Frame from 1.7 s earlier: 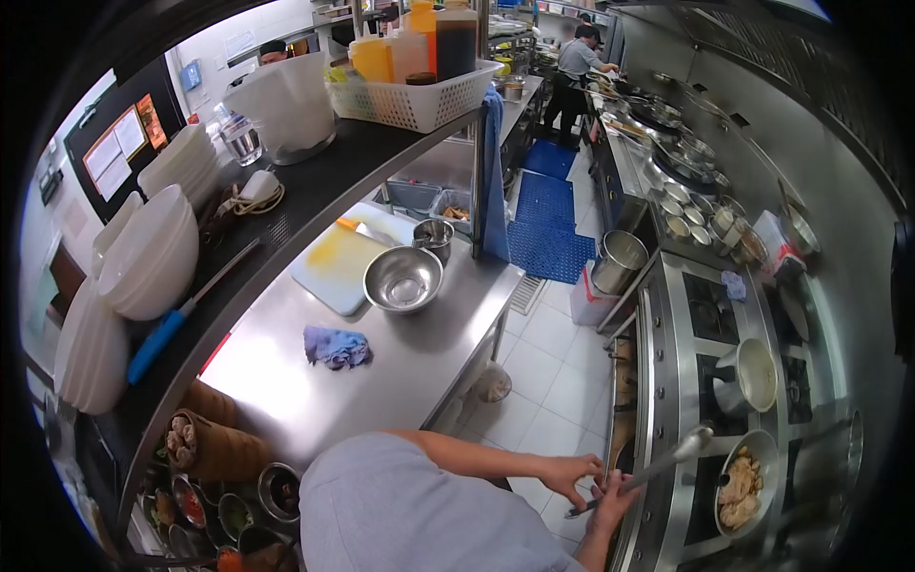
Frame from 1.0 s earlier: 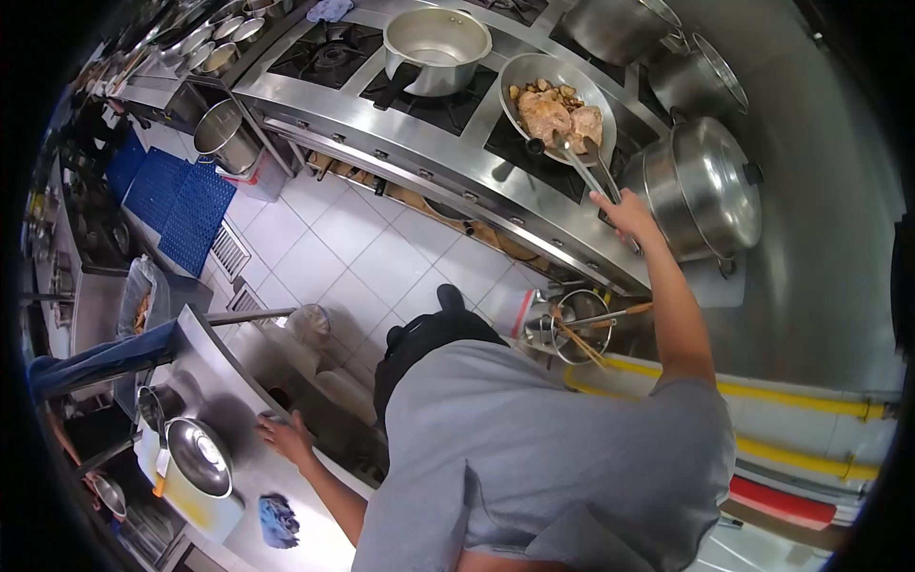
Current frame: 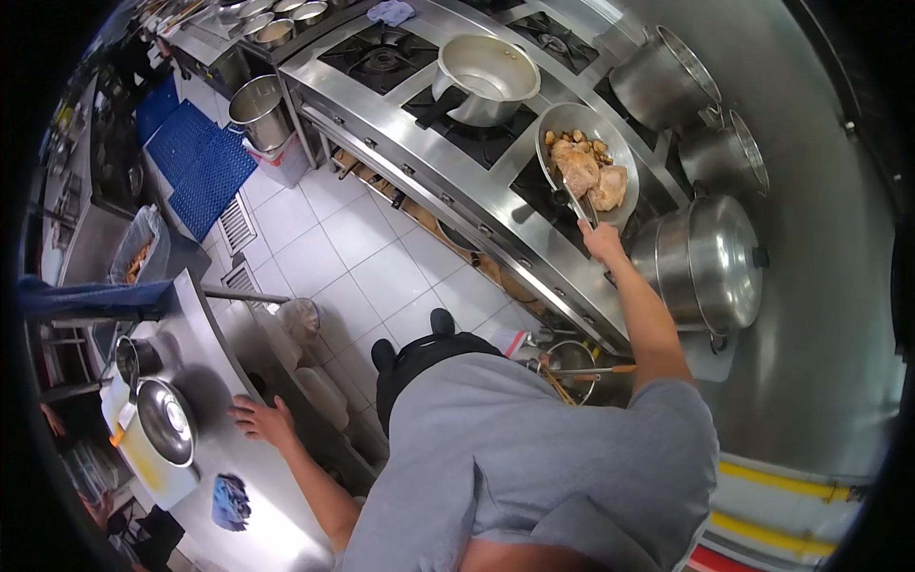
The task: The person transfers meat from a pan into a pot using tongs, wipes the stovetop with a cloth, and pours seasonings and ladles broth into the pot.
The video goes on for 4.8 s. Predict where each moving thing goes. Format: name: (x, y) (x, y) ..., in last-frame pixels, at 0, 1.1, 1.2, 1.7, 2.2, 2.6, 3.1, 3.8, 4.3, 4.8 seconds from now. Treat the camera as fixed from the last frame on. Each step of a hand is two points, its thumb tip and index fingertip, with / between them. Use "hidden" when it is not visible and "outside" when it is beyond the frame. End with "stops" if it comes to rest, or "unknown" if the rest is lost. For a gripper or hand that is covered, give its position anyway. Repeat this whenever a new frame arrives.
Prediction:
metal tongs: (583, 212) (609, 186) (610, 187) (621, 185) (618, 174) (599, 104) (491, 85) (624, 203) (604, 216) (618, 211)
browned meat piece: (575, 166) (591, 147) (591, 146) (602, 140) (599, 130) (576, 59) (474, 73) (472, 85) stops
left hand: (273, 401)/(233, 399) (274, 402)/(233, 399) (274, 402)/(232, 399) (273, 400)/(232, 397) (270, 398)/(230, 400) (271, 399)/(229, 402) (285, 413)/(242, 411) (282, 409)/(247, 407) stops
right hand: (579, 221)/(596, 243) (616, 188)/(607, 210) (617, 188)/(607, 210) (631, 192)/(617, 213) (629, 182)/(616, 207) (607, 118)/(606, 147) (494, 86)/(521, 101) (626, 212)/(645, 236) (605, 219)/(616, 235) (623, 221)/(633, 248)

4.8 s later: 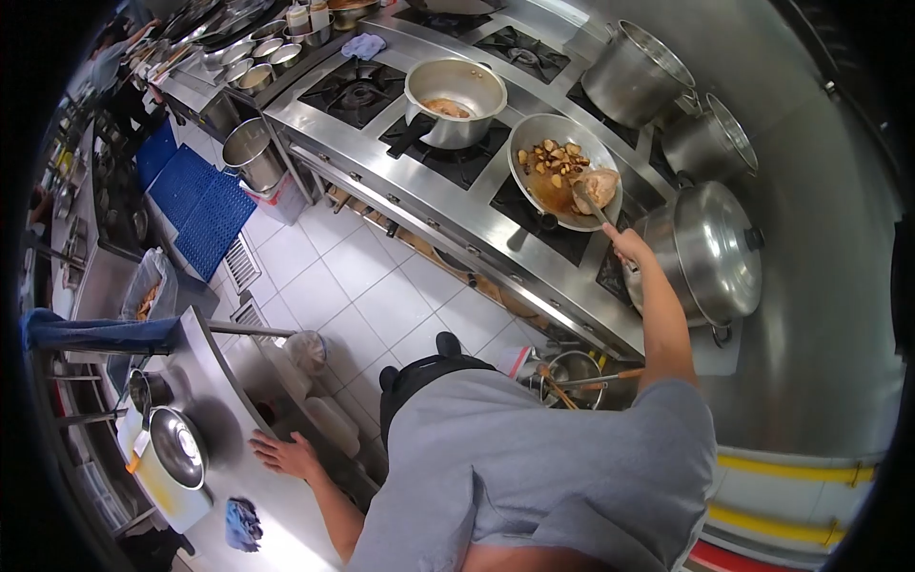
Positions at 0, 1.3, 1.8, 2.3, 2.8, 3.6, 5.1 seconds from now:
metal tongs: (598, 214) (564, 149) (446, 83) (560, 90) (555, 134) (547, 150) (542, 157)
rounded browned meat piece: (596, 190) (575, 106) (454, 81) (459, 89) stops
left hand: (288, 430)/(254, 433) (289, 382)/(278, 368) (307, 363)/(303, 364) (302, 325)/(297, 324) (272, 262)/(270, 264) (269, 271)/(267, 272) (265, 284)/(264, 286)
right hand: (604, 224)/(617, 249) (568, 158)/(578, 193) (454, 90)/(486, 105) (559, 99)/(593, 125) (550, 139)/(557, 166) (545, 157)/(546, 174) (536, 163)/(557, 169)

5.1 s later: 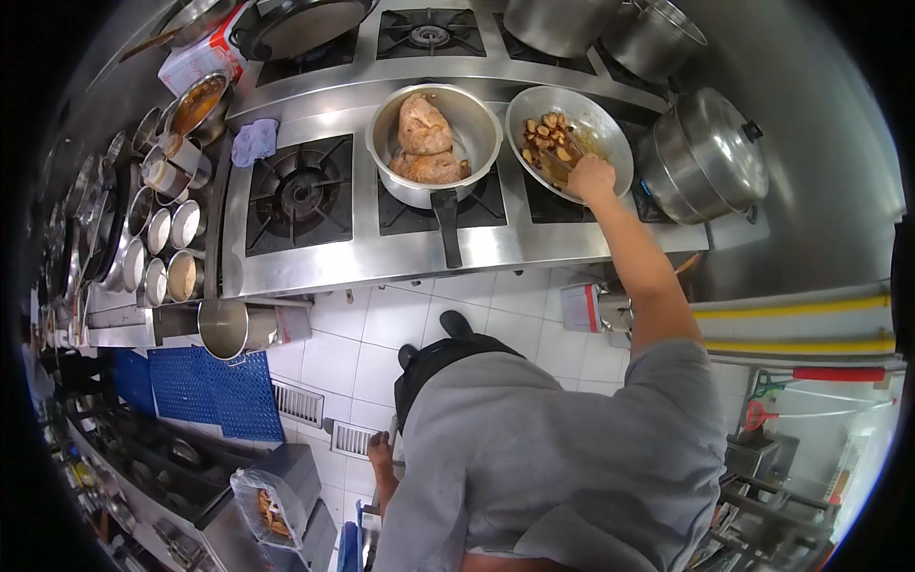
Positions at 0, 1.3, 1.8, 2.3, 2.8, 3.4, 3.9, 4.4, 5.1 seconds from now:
metal tongs: (569, 160) (579, 125) (495, 153) (606, 145) (580, 140) (581, 158) (534, 146) (543, 157) (568, 152)
left hand: (385, 432)/(382, 431) (403, 433)/(397, 435) (388, 420)/(385, 421) (512, 326)/(513, 321) (599, 207)/(618, 222) (530, 278)/(545, 283) (398, 390)/(395, 395) (406, 418)/(404, 417) (415, 409)/(420, 414)
right hand: (571, 171)/(589, 165) (596, 149)/(609, 145) (520, 179)/(540, 166) (618, 162)/(637, 172) (592, 155)/(604, 160) (592, 170)/(601, 185) (558, 174)/(573, 167) (559, 180)/(579, 167) (585, 168)/(597, 167)

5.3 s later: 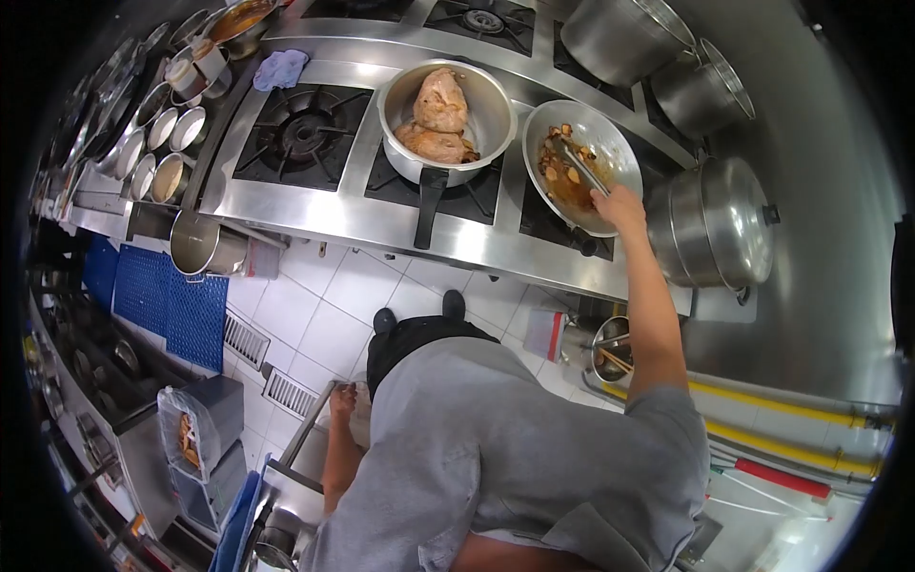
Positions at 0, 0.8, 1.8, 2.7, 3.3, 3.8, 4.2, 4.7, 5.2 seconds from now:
metal tongs: (586, 173) (572, 157) hidden (609, 171) (512, 163) (581, 163) (586, 158) (519, 155) (580, 160)
left hand: (352, 381)/(354, 384) (349, 389)/(351, 391) (364, 403)/(360, 407) (352, 388)/(353, 391) (354, 394)/(355, 401) (355, 391)/(358, 393) (361, 392)/(363, 399) (357, 386)/(358, 389) (352, 385)/(355, 388)
right hand: (595, 196)/(609, 200) (589, 193)/(612, 187) (538, 180)/(558, 174) (619, 203)/(632, 205) (529, 193)/(551, 187) (593, 186)/(609, 189) (594, 180)/(605, 185) (543, 187)/(563, 178) (588, 194)/(609, 190)

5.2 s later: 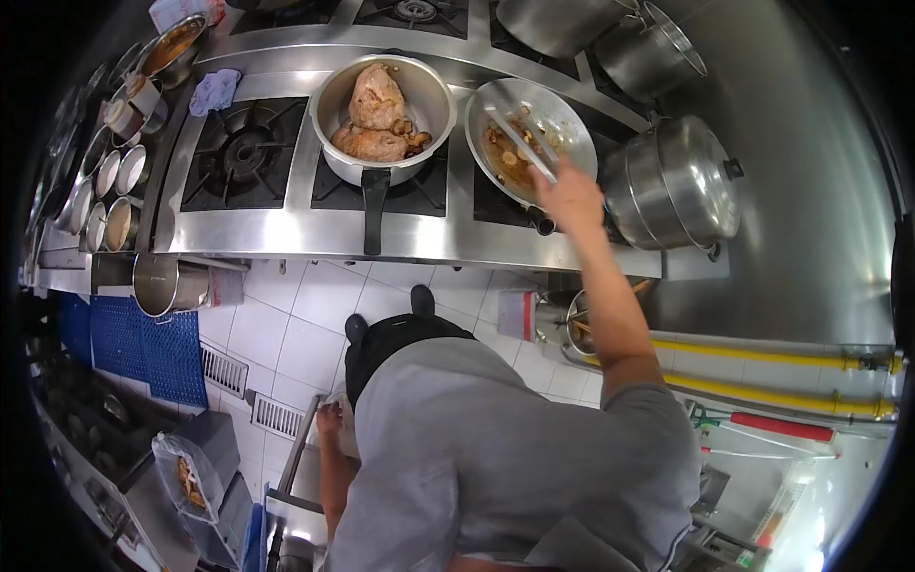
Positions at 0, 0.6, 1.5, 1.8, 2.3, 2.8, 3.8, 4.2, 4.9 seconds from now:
metal tongs: (525, 139) (562, 154) (537, 183) (545, 186) (474, 145) (535, 133) (563, 154) (546, 171) (463, 138)
right hand: (537, 172)/(560, 166) (573, 169)/(589, 171) (552, 199)/(569, 197) (559, 199)/(573, 200) (504, 181)/(523, 164) (556, 170)/(573, 164) (581, 178)/(597, 175) (567, 200)/(580, 194) (500, 168)/(518, 157)

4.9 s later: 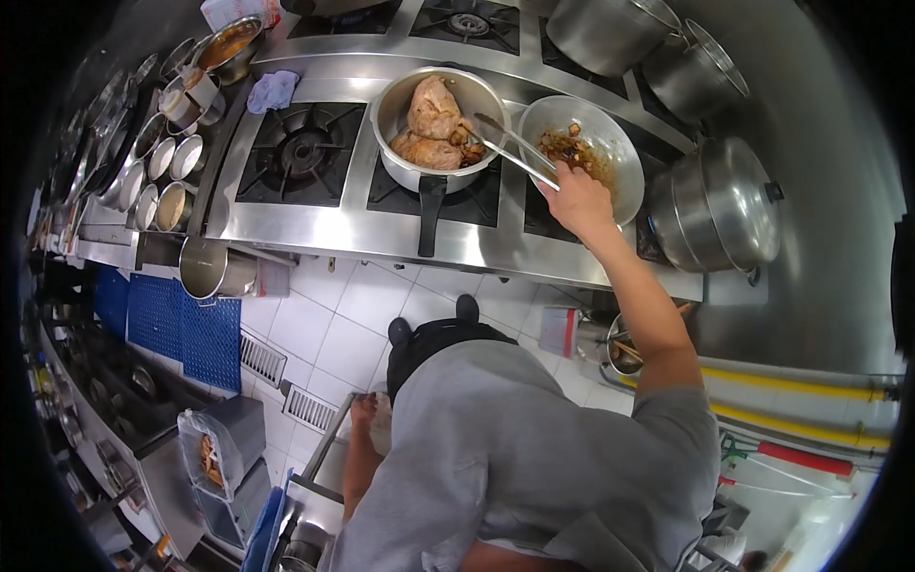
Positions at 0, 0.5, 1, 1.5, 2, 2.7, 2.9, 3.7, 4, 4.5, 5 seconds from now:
metal tongs: (518, 152) (596, 129) (598, 176) (606, 177) (593, 150) (593, 142) (614, 158) (593, 141) (543, 161) (625, 212) (637, 192)
right hand: (551, 182)/(569, 172) (611, 165)/(627, 163) (606, 198)/(622, 202) (614, 199)/(626, 204) (610, 184)/(623, 180) (609, 178)/(625, 177) (624, 183)/(639, 182) (605, 171)/(617, 167) (567, 190)/(585, 178) (641, 235)/(652, 233) (655, 220)/(665, 221)

